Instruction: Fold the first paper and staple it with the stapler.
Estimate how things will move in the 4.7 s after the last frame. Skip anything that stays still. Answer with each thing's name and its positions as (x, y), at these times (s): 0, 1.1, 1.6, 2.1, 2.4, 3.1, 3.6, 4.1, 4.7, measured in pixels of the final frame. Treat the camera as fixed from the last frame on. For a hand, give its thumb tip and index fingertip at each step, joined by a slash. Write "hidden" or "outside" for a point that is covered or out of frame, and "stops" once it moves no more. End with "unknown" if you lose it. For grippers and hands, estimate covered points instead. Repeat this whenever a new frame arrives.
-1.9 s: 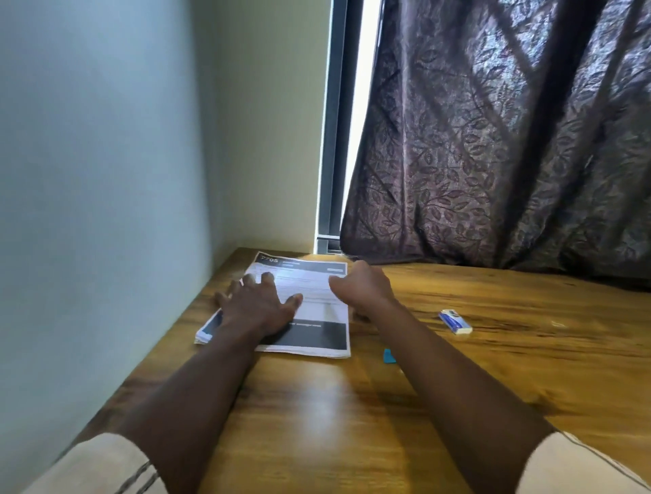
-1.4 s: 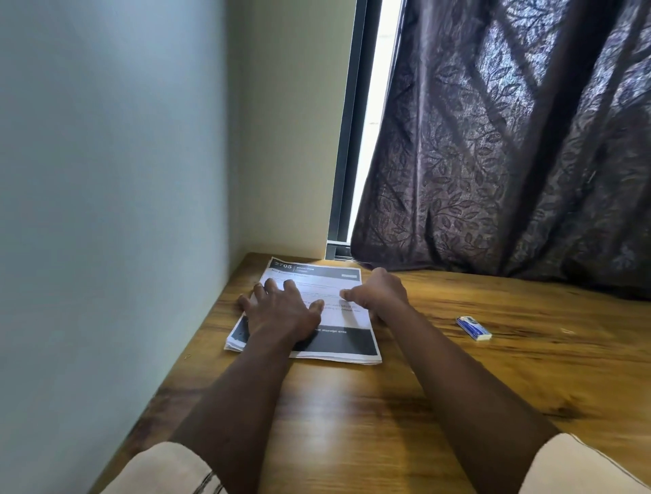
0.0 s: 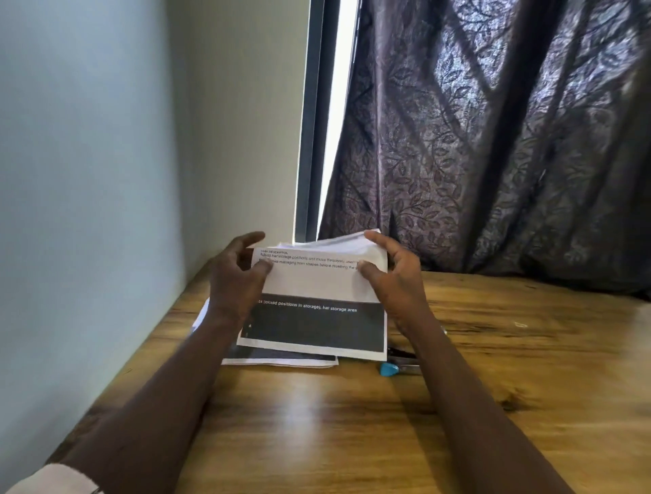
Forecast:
printed paper sheet numbered 2705: (315, 297) (559, 392) (543, 396) (534, 384) (537, 390) (537, 390) (546, 394) (520, 386) (516, 390)
left hand: (268, 259)/(262, 235) (475, 428)/(489, 400) (503, 422)/(495, 390) (519, 406)/(503, 359) (523, 406)/(502, 358) (523, 404)/(499, 357) (524, 404)/(501, 356) (541, 409)/(500, 361) (487, 407)/(461, 359)
right hand: (360, 263)/(365, 236) (590, 371)/(584, 360) (503, 377)/(495, 350) (508, 379)/(508, 349) (537, 375)/(545, 351) (541, 411)/(574, 424) (647, 423)/outside (507, 362)/(514, 351) (513, 362)/(514, 351)

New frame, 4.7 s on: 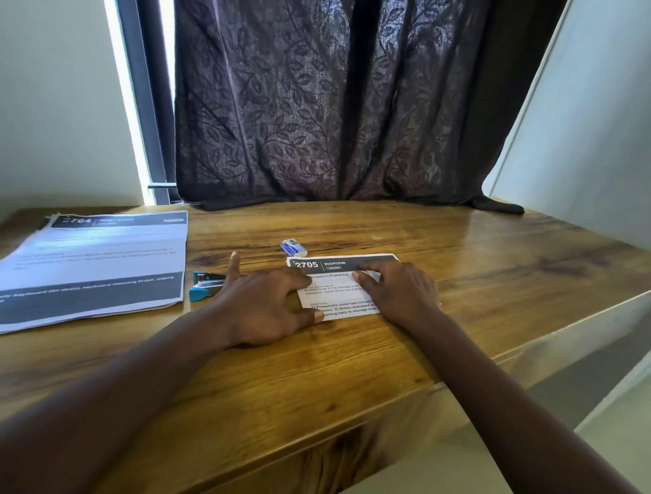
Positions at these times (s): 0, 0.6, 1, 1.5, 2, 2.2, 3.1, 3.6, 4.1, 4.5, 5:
printed paper sheet numbered 2705: (342, 287) (335, 288) (340, 298) (342, 300) (336, 308) (334, 311) (335, 311) (332, 305) (328, 311) stops
metal stapler with blue tips: (207, 285) (207, 285) (207, 285) (207, 285) hidden hidden (246, 239) (249, 234) (258, 258) (256, 265) (255, 268)
left hand: (326, 307)/(313, 272) (322, 297)/(307, 259) (324, 299)/(310, 260) (299, 251)/(284, 221) (282, 253)/(284, 241) (267, 280)/(266, 253) (241, 220)/(247, 215) (241, 232)/(251, 231) (253, 255)/(254, 252) (260, 272)/(269, 254) (263, 271)/(271, 265)
right hand: (356, 267)/(361, 258) (342, 259)/(343, 258) (311, 250)/(323, 256) (308, 235)/(319, 243) (288, 252)/(293, 254) (288, 258)/(292, 259) (287, 252)/(292, 254) (289, 245)/(295, 251) (287, 247)/(291, 252) (285, 242)/(290, 248) (293, 254)/(287, 248)

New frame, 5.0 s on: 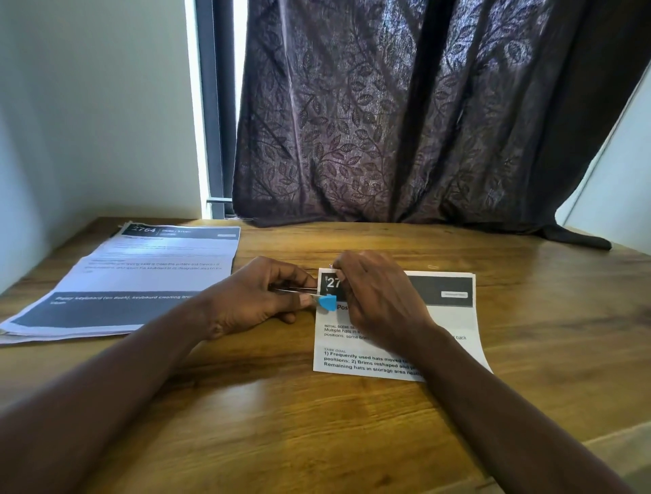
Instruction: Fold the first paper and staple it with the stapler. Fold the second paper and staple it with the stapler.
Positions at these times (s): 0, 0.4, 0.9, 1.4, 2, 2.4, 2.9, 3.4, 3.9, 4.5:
printed paper sheet numbered 2705: (381, 351) (386, 349) (379, 353) (374, 355) (373, 336) (375, 343) (363, 256) (403, 267) (433, 298) (442, 300)
metal stapler with blue tips: (305, 295) (302, 293) (301, 291) (304, 293) (281, 279) (265, 288) (243, 301) stops
left hand: (313, 299)/(321, 292) (310, 299)/(317, 289) (307, 295)/(319, 285) (312, 294)/(324, 286) (293, 281)/(287, 262) (352, 279)/(338, 281) (318, 251)/(327, 250) (343, 273)/(334, 262) (347, 294)/(338, 273) (152, 240)/(124, 225)
right hand: (345, 283)/(339, 276) (346, 282)/(341, 276) (324, 294)/(333, 276) (321, 310)/(334, 276) (351, 265)/(344, 274) (359, 251)/(353, 258) (436, 232)/(462, 221) (462, 255)/(467, 245) (497, 289)/(507, 259) (267, 258)/(261, 247)

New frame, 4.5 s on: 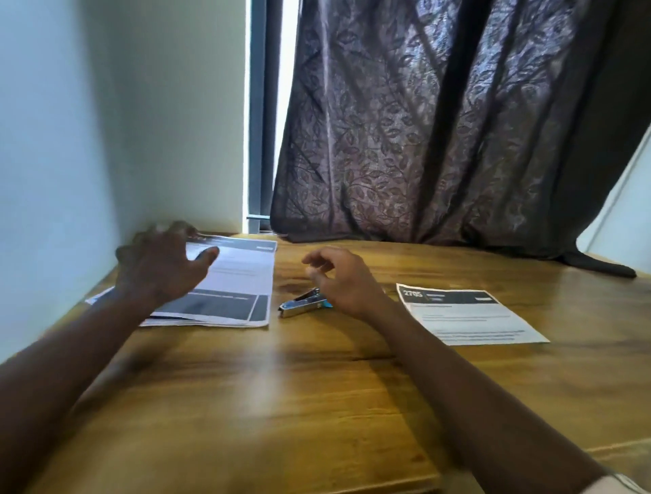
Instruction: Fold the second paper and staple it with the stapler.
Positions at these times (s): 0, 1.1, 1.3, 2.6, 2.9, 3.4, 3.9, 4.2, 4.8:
printed paper sheet numbered 2764: (222, 277) (205, 249) (221, 245) (260, 250) (264, 251) (258, 243) (264, 246) (268, 247) (300, 242)
left hand: (216, 249)/(192, 236) (149, 190)/(159, 174) (176, 179)/(181, 170) (251, 249)/(247, 238) (257, 254)/(255, 248) (234, 241)/(232, 237) (253, 251)/(249, 248) (253, 256)/(248, 252) (202, 235)/(196, 237)
right hand: (310, 269)/(304, 259) (262, 261)/(279, 218) (279, 249)/(305, 209) (270, 248)/(271, 243) (273, 249)/(273, 241) (316, 237)/(316, 233) (298, 226)/(295, 234) (313, 242)/(309, 231) (346, 233)/(349, 218)

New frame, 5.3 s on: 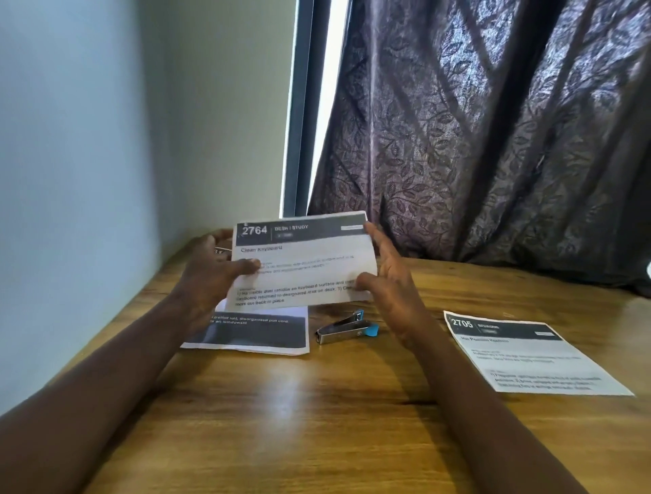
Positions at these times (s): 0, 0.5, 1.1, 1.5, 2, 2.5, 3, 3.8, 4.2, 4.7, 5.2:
printed paper sheet numbered 2764: (303, 263) (323, 288) (429, 384) (431, 403) (430, 411) (432, 408) (436, 413) (434, 408) (439, 411) stops
metal stapler with blue tips: (346, 328) hidden hidden hidden (357, 328) (353, 303) (362, 325) (370, 335) (375, 338) (360, 343) (360, 345)
left hand: (259, 267)/(242, 240) (274, 262)/(265, 231) (375, 317)/(373, 312) (370, 316)/(374, 318) (367, 326)/(352, 303) (333, 290)/(345, 295) (340, 298)/(347, 310) (361, 312)/(355, 318) (364, 316)/(364, 319) (365, 344)/(367, 324) (367, 345)/(368, 330)
right hand: (355, 279)/(365, 225) (371, 265)/(381, 236) (400, 308)/(399, 276) (393, 327)/(385, 323) (386, 328)/(383, 332) (395, 321)/(393, 327) (391, 322)/(392, 330) (395, 318)/(388, 332) (384, 331)/(392, 315) (389, 344)/(382, 328) (385, 339)/(383, 327)

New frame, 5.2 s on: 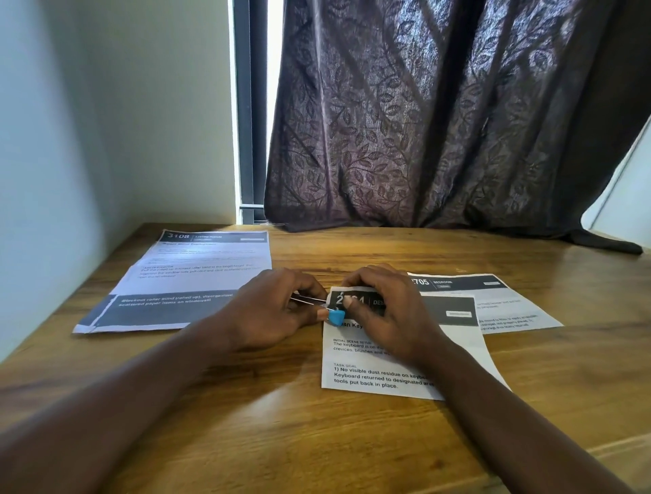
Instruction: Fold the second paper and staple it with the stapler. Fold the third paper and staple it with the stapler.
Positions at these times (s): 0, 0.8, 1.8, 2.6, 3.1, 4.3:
printed paper sheet numbered 2764: (395, 361) (389, 363) (401, 278) (480, 307) (480, 302) (474, 300)
metal stapler with blue tips: (315, 306) (310, 291) (295, 303) stops
left hand: (327, 308)/(329, 294) (319, 293)/(318, 276) (330, 259)/(335, 261) (447, 291)/(426, 264) (481, 334)/(445, 299) (207, 241)/(170, 233)
right hand: (343, 299)/(341, 289) (343, 302)/(333, 260) (481, 244)/(493, 221) (528, 308)/(536, 305) (534, 306)/(538, 294) (295, 261)/(294, 254)

